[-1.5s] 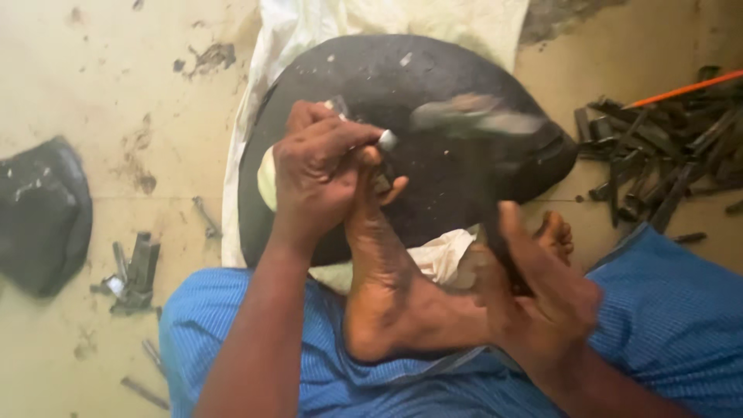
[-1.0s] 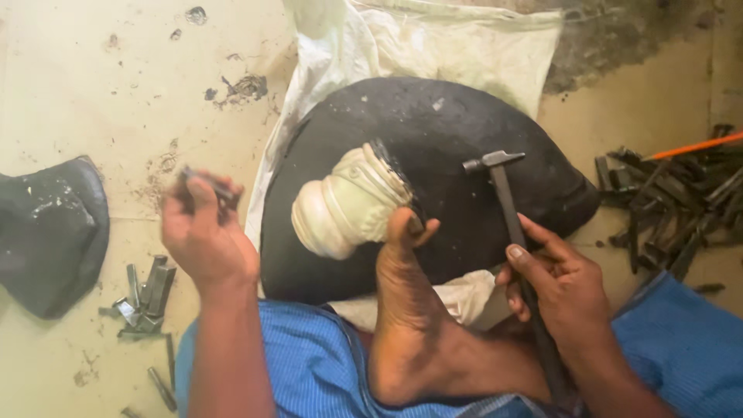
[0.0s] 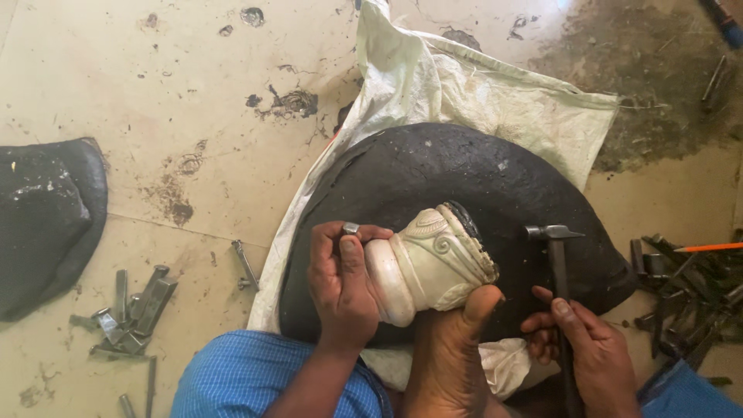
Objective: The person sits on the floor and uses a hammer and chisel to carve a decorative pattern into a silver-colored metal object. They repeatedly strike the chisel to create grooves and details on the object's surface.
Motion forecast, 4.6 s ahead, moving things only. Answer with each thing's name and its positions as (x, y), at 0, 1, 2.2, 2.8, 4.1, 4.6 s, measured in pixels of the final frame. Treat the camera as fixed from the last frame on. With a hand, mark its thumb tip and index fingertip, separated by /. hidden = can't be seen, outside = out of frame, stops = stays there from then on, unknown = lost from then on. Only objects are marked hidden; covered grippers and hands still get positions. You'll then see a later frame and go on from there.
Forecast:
black-handled hammer: (560, 284) (561, 277) (645, 172) hidden hidden outside
small steel chisel: (349, 232) (359, 222) (443, 187) (449, 186) (467, 192) (473, 199)
embossed silver vessel: (430, 262) (428, 258) (420, 249) stops
left hand: (349, 237)/(361, 233) (362, 227)/(369, 219) (454, 191)/(435, 176) (456, 193)/(443, 175) (465, 198)/(464, 178) (468, 206)/(472, 187)
right hand: (561, 303)/(538, 292) (561, 291)/(534, 285) (515, 290)/(519, 250) (468, 298)/(477, 272) stops

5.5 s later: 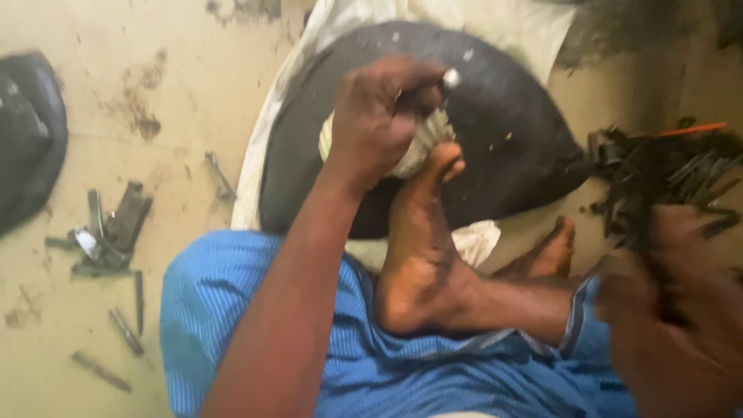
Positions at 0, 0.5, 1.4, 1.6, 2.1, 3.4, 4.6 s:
black-handled hammer: (642, 186) (551, 161) (684, 66) hidden hidden (557, 148) (612, 171)
small steel chisel: (446, 87) (447, 93) (419, 66) (421, 68) (427, 67) (448, 85) (461, 103)
left hand: (424, 97)/(444, 74) (431, 99)/(449, 77) (421, 68)/(410, 54) (424, 71)/(412, 56) (424, 76)/(419, 55) (425, 94)/(448, 67) (449, 120)/(459, 85)
right hand: (607, 259)/(607, 226) (580, 263)/(593, 226) (486, 173)/(487, 130) (450, 198)/(455, 169) (452, 199)/(458, 169) (570, 206)/(585, 174) (588, 278)/(605, 258)

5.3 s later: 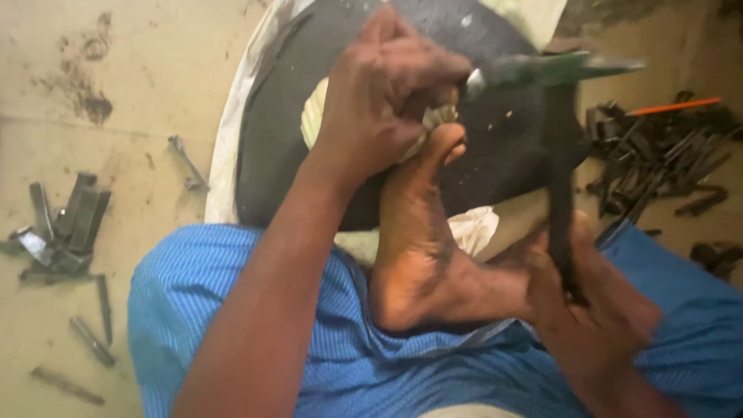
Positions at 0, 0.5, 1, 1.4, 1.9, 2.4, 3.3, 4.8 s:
black-handled hammer: (561, 174) (574, 183) (623, 187) (559, 21) outside (526, 59) (551, 182) (508, 175)
small steel chisel: (468, 88) (473, 95) (477, 94) (268, 136) (292, 35) outside outside (17, 317)
embossed silver vessel: (378, 116) (378, 116) (378, 116) (378, 116) (401, 104) (398, 106) (403, 116) (414, 81)
left hand: (448, 104)/(466, 65) (450, 110)/(470, 78) (447, 103)/(464, 63) (245, 123)/(256, 100) (294, 43)/(306, 34) outside outside (28, 316)/(7, 290)
right hand: (548, 261)/(570, 222) (544, 263)/(571, 223) (557, 265)/(604, 228) (520, 72)/(526, 50) (467, 52)/(470, 41) (499, 120)/(502, 91) (533, 246)/(522, 222) (518, 188)/(494, 186)

